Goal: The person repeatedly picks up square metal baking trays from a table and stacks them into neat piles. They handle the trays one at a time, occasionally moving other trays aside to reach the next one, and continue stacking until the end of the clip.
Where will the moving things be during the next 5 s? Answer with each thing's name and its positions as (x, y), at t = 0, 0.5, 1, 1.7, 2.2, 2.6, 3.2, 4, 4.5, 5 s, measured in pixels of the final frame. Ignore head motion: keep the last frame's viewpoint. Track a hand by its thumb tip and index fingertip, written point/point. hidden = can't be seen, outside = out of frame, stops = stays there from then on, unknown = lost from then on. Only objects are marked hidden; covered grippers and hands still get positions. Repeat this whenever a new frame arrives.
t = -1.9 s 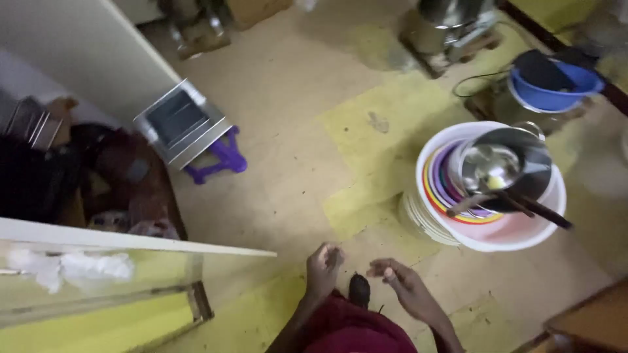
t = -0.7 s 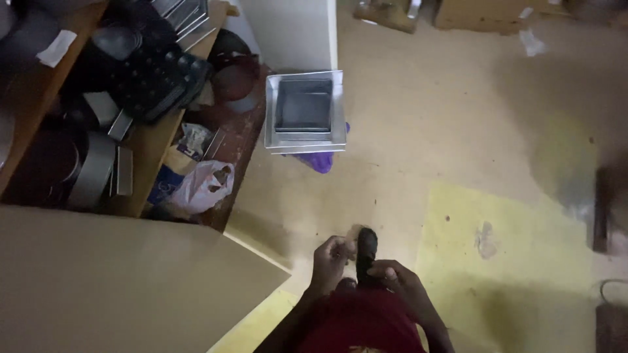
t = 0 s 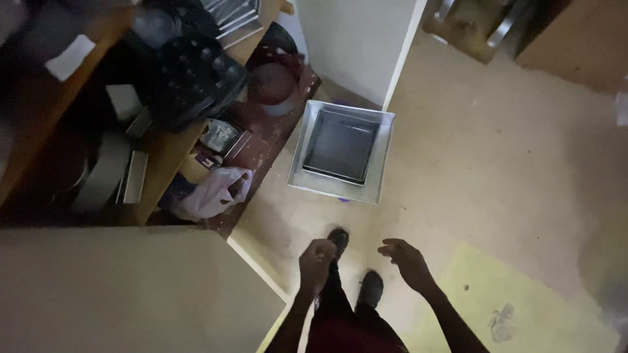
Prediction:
large square silver baking pan: (341, 151) (341, 151) (342, 156) (403, 283) outside outside outside outside outside outside
dark grey square baking pan: (341, 145) (341, 145) (340, 151) (411, 276) outside outside outside outside outside outside
left hand: (333, 244)/(333, 245) (303, 157)/(285, 151) (301, 160)/(302, 161) (351, 232)/(357, 232) outside outside outside outside outside outside
right hand: (391, 246)/(383, 243) (373, 173)/(394, 172) (376, 177)/(384, 176) outside outside outside outside outside outside outside

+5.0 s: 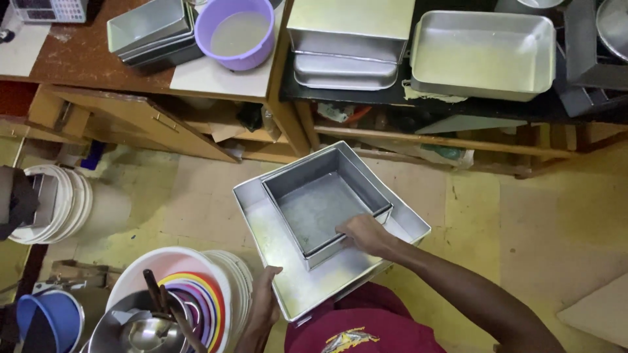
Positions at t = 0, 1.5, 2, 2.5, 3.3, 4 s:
large square silver baking pan: (329, 235) hidden hidden (265, 98) outside outside
dark grey square baking pan: (325, 204) (499, 35) (499, 48) (502, 38) (502, 43) (502, 43)
small square silver baking pan: (329, 214) (499, 33) (502, 47) (505, 35) hidden hidden
right hand: (341, 243)/(342, 237) (494, 76)/(494, 72) (489, 83)/(489, 82) (482, 74)/(492, 65) (445, 42)/(439, 57) (444, 82)/(446, 77)

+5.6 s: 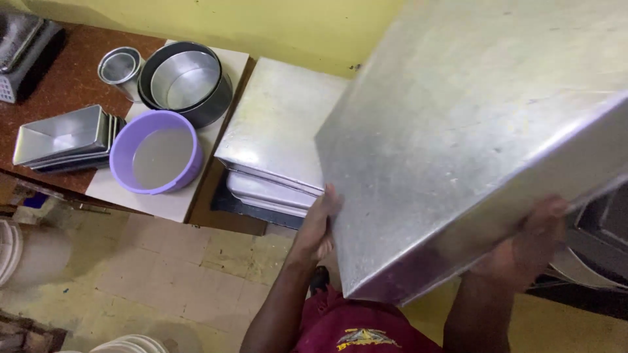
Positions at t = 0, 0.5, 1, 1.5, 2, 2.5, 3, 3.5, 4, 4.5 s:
large square silver baking pan: (476, 132) (433, 120) (305, 113) (298, 113) (306, 116) (318, 116) (316, 117) (306, 121) (284, 116) (276, 119)
round black cake pan with silver pan nested inside: (185, 83) (185, 83) (185, 83) (185, 83) (185, 83) (181, 80) (183, 80) (172, 78) stops
left hand: (328, 186)/(358, 183) (306, 174)/(314, 165) (250, 149)/(218, 135) (246, 138)/(214, 119) (247, 139)/(218, 119) (203, 117)/(197, 107) (190, 106)/(192, 108) (227, 118)/(201, 122) (250, 152)/(233, 146) (220, 164)/(210, 154)
right hand: (544, 213)/(545, 201) (456, 190)/(448, 191) (359, 152)/(363, 146) (330, 149)/(333, 155) (338, 156)/(340, 165) (347, 160)/(349, 166) (345, 157)/(348, 162) (333, 153)/(340, 157) (314, 160)/(324, 160) (374, 224)/(372, 213)

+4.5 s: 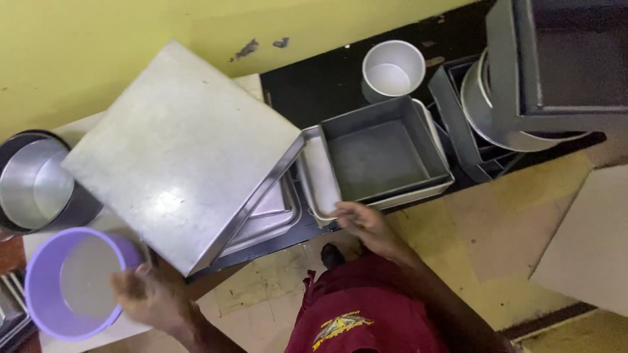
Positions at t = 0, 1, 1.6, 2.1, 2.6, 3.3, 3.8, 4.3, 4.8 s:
dark grey square baking pan: (383, 152) (376, 151) (378, 172) (349, 240) (329, 303) (319, 309) (345, 307) hidden hidden
small square silver baking pan: hidden (382, 150) (389, 168) (359, 241) (338, 308) (328, 317) (358, 322) hidden hidden
rectangular silver roasting pan with rounded corners: (322, 175) (322, 175) (322, 175) (322, 175) (368, 160) (401, 198) (439, 243) (452, 251) (461, 193)
left hand: (145, 270)/(127, 265) (336, 171)/(328, 180) (369, 212)/(354, 209) (357, 295)/(346, 285) outside outside (340, 332)/(333, 316) (357, 269)/(351, 255) (361, 241)/(354, 231)
right hand: (341, 221)/(333, 206) (418, 175)/(414, 155) (441, 167)/(437, 143) (440, 177)/(421, 166) (388, 206)/(380, 203) (417, 246)/(424, 243) (462, 300)/(465, 292) (489, 299)/(485, 303) (502, 276)/(505, 263)

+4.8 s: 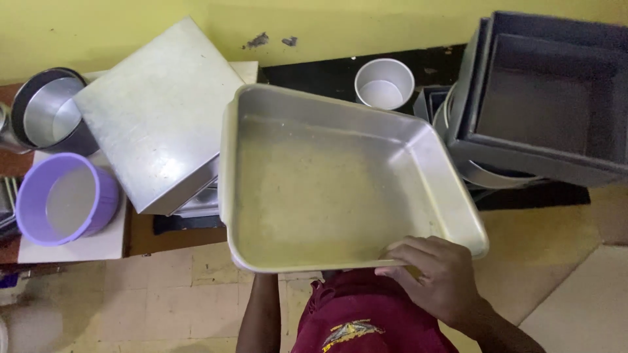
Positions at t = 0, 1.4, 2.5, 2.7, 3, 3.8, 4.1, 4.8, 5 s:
rectangular silver roasting pan with rounded corners: (343, 181) (440, 5) (305, 38) (232, 87) (184, 102) (192, 107) (190, 107) (161, 117) (161, 117)
left hand: (301, 229)/(302, 221) (330, 190)/(320, 181) (185, 101)/(184, 95) (114, 125)/(104, 118) (61, 119)/(61, 116) (75, 123)/(69, 115) (85, 125)/(75, 119) (221, 174)/(233, 171) (290, 158)/(299, 159)
right hand: (373, 270)/(383, 262) (416, 36)/(427, 25) (333, 72)/(388, 12) (313, 52)/(325, 32) (241, 77)/(247, 59) (227, 73)/(234, 60) (227, 75)/(237, 60) (374, 163)/(375, 162) (375, 159)/(373, 155)

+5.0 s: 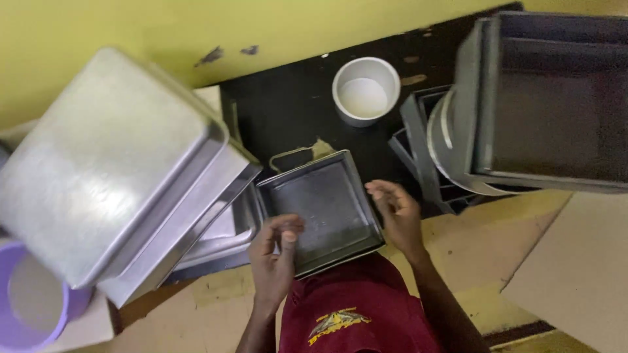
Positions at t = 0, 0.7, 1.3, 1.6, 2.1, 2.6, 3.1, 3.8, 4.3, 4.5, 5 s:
dark grey square baking pan: (320, 213) (320, 213) (320, 213) (320, 213) (318, 211) (318, 210) (327, 229) (365, 208) (347, 200) (343, 196) (335, 195)
small square silver baking pan: hidden hidden hidden hidden (320, 217) (320, 217) (315, 223) (300, 262) (299, 311) (289, 332) outside
left hand: (289, 232)/(296, 220) (380, 216)/(377, 209) (374, 225)/(372, 216) (337, 235)/(336, 227) (287, 257)/(287, 249) (254, 276)/(252, 268) (285, 268)/(268, 257) (287, 309)/(288, 290) outside outside outside
right hand: (378, 194)/(373, 185) (602, 209)/(589, 200) (551, 222)/(547, 218) (457, 218)/(455, 211) (348, 256)/(355, 253) (346, 252)/(357, 245) (352, 263)/(373, 253) (390, 256)/(416, 248) (376, 231)/(398, 224) (366, 225)/(388, 220) (351, 254)/(366, 249)

